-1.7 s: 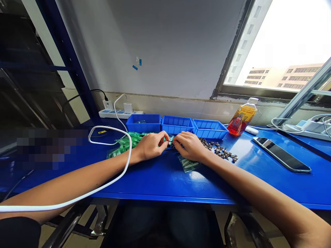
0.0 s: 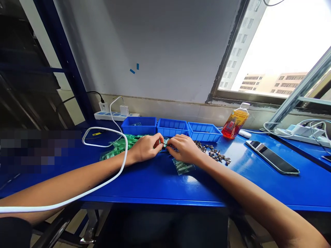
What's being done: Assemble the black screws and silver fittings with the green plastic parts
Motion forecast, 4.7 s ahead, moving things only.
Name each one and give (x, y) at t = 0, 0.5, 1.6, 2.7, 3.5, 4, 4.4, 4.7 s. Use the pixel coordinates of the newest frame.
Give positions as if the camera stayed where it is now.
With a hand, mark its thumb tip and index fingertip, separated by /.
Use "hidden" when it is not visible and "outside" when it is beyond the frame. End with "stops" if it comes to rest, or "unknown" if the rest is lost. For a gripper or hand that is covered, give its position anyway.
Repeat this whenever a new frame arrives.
left hand: (163, 145)/(162, 145) (162, 145)/(162, 146) (162, 143)/(160, 149) (163, 145)/(163, 150) stops
right hand: (167, 146)/(167, 147) (167, 146)/(167, 146) (166, 146)/(170, 149) (167, 145)/(166, 143) (167, 147)/(169, 149) (168, 145)/(172, 151) stops

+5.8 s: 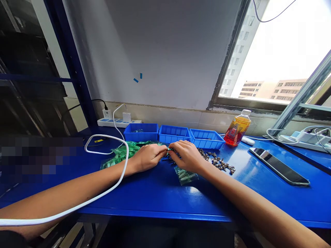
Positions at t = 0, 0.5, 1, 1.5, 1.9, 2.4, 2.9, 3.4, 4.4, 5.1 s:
left hand: (166, 152)/(163, 159) (166, 152)/(163, 159) (165, 154)/(162, 160) (163, 159)/(163, 161) stops
right hand: (169, 152)/(169, 151) (169, 150)/(169, 151) (180, 139)/(180, 140) (190, 137)/(188, 136) (193, 135)/(190, 135) (191, 137)/(186, 136) (192, 138)/(186, 138) (192, 137)/(188, 138) (190, 139)/(187, 136) (189, 141)/(186, 138)

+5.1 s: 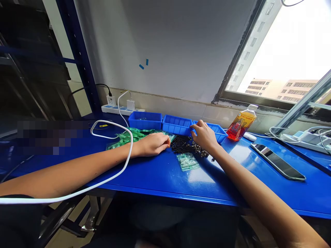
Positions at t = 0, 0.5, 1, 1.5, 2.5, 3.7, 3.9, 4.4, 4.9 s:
right hand: (192, 132)/(189, 129) (188, 129)/(187, 129) (172, 144)/(171, 145) (173, 142)/(173, 144) (173, 143)/(173, 144) (172, 143)/(174, 144) (172, 143)/(174, 144) (171, 143)/(174, 145) (170, 146)/(172, 146)

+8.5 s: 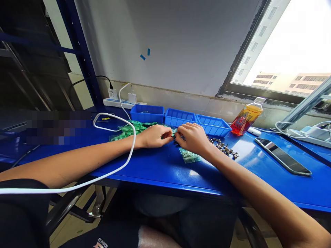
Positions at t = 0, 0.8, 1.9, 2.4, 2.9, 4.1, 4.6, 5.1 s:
left hand: (172, 139)/(167, 141) (170, 138)/(169, 138) (170, 136)/(169, 138) (169, 136)/(169, 137) (169, 136)/(169, 137) (156, 126)/(171, 125) (158, 135)/(172, 136) (168, 138)/(170, 139)

